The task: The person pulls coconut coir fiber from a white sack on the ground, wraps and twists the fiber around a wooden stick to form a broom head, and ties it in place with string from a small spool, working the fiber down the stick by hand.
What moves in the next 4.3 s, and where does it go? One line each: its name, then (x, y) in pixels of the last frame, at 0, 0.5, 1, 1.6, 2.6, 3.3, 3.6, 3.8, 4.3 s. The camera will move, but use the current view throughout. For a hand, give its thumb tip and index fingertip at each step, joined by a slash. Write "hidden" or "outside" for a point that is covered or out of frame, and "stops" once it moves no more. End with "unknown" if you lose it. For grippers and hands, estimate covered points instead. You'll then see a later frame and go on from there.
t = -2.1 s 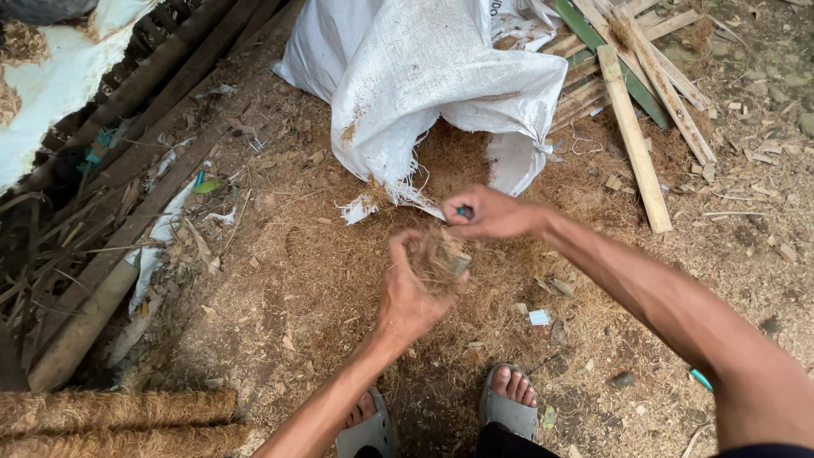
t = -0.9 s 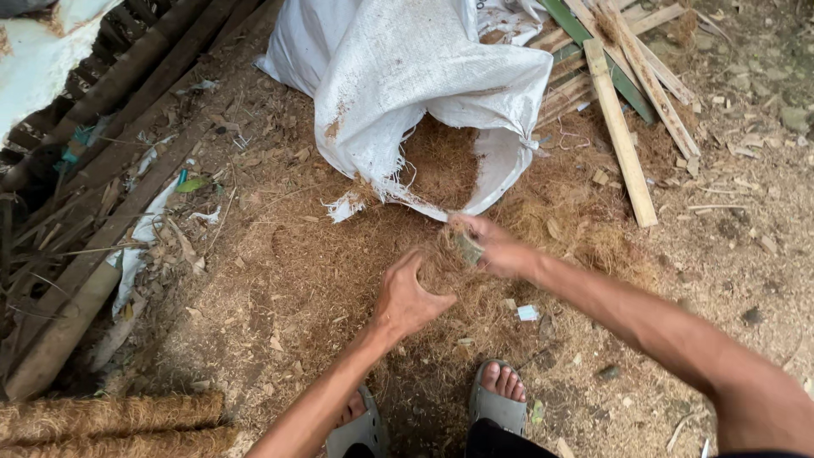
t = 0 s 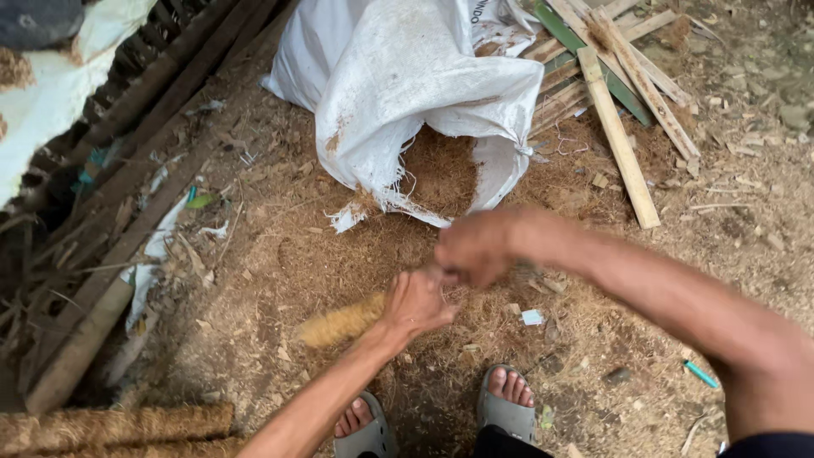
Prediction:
coir-wrapped wooden stick: (388, 305) (323, 201) (357, 232) (357, 140) (393, 200) (355, 179) (314, 217) (304, 209) (395, 211)
small dark string spool with teal core: hidden (462, 190) (421, 216) (418, 175) (463, 156) (456, 169) (419, 225) (419, 238) (467, 175)
left hand: (434, 299)/(433, 288) (344, 206)/(348, 172) (400, 235)/(414, 211) (379, 149)/(333, 123) (412, 219)/(424, 169) (379, 169)/(367, 139) (359, 185)/(355, 179) (370, 188)/(365, 188) (422, 236)/(416, 203)
right hand: (467, 277)/(468, 280) (432, 173)/(436, 194) (408, 244)/(421, 228) (379, 157)/(388, 169) (413, 193)/(448, 169) (401, 187)/(434, 187) (419, 237)/(439, 239) (409, 252)/(430, 249) (429, 209)/(465, 196)

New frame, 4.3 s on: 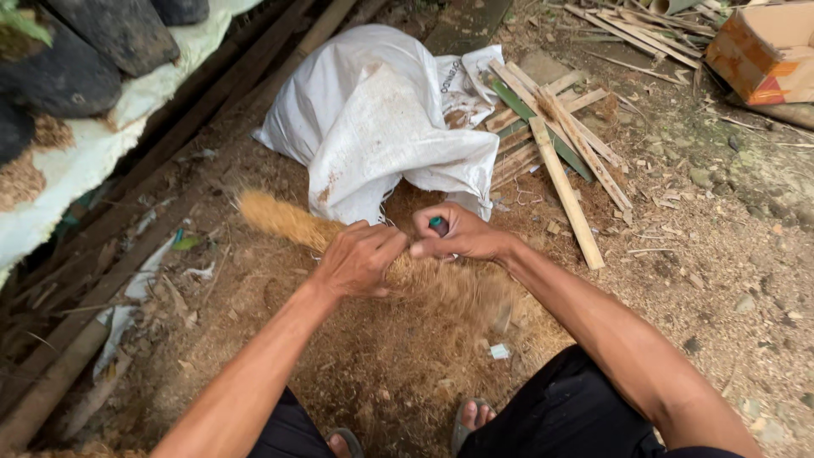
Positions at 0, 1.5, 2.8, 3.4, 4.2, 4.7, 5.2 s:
coir-wrapped wooden stick: (375, 254) (379, 206) (381, 214) (372, 208) (363, 202) (371, 198) (363, 199)
small dark string spool with teal core: (438, 225) (422, 192) (417, 195) (409, 199) (406, 208) (399, 205) (409, 211)
left hand: (399, 276)/(394, 248) (404, 233)/(370, 171) (396, 214)/(382, 177) (390, 199)/(379, 181) (391, 201)/(367, 185) (382, 198)/(384, 179) (389, 219)/(385, 193)
right hand: (405, 253)/(436, 242) (378, 198)/(407, 203) (380, 197)/(397, 204) (378, 215)/(390, 203) (368, 225)/(384, 212) (383, 217)/(395, 216) (377, 236)/(404, 223)

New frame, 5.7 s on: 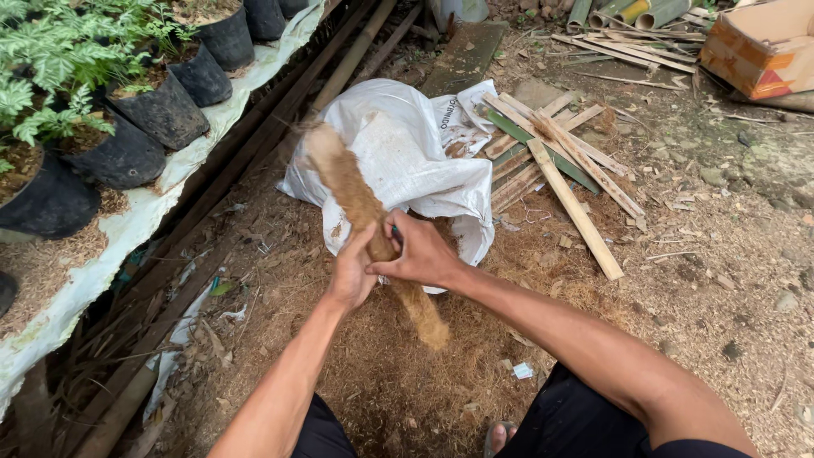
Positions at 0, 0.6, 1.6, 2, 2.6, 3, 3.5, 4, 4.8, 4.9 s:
coir-wrapped wooden stick: (375, 235) (363, 244) (372, 271) (359, 307) (352, 274) (333, 300) (396, 269) (368, 276) (394, 250) (390, 249)
small dark string spool with teal core: (396, 234) (401, 233) (426, 203) (425, 218) (431, 241) (410, 276) (445, 207) hidden hidden hidden
left hand: (377, 223)/(392, 225) (383, 228)/(358, 196) (403, 252)/(378, 218) (425, 292)/(411, 263) (380, 238)/(356, 207) (404, 276)/(399, 240) (413, 276)/(410, 256) (378, 245)/(357, 209) (292, 206)/(318, 203) (283, 205)/(311, 204)
right hand: (374, 273)/(390, 240) (373, 259)/(396, 241) (417, 221)/(432, 230) (430, 233)/(446, 238) (399, 240)/(419, 247) (413, 266)/(411, 271) (415, 227)/(428, 224) (401, 285)/(417, 275) (357, 266)/(354, 277) (377, 281)/(364, 262)

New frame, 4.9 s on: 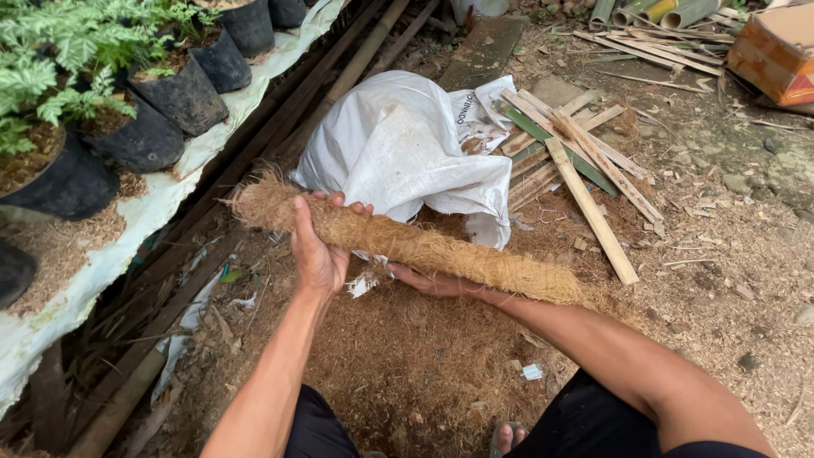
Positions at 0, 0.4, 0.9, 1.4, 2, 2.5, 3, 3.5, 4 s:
coir-wrapped wooden stick: (404, 244) (356, 261) (350, 242) (360, 228) (332, 209) (348, 190) (342, 179) (332, 194) (356, 203)
small dark string spool with teal core: hidden hidden hidden (413, 245) (406, 286) (441, 252) (411, 270) (411, 273) (433, 213)
left hand: (300, 195)/(326, 195) (327, 213)/(355, 204) (310, 195)/(323, 208) (391, 236)/(396, 203) (367, 207)/(354, 187) (383, 226)/(384, 192) (379, 206)/(372, 187) (369, 205)/(361, 180) (395, 239)/(375, 187)
right hand: (389, 276)/(377, 256) (401, 230)/(420, 250) (371, 281)/(375, 277) (385, 265)/(416, 260) (395, 283)/(409, 288) (394, 272)/(428, 264) (377, 276)/(406, 279) (373, 287)/(399, 283) (397, 223)/(419, 235)

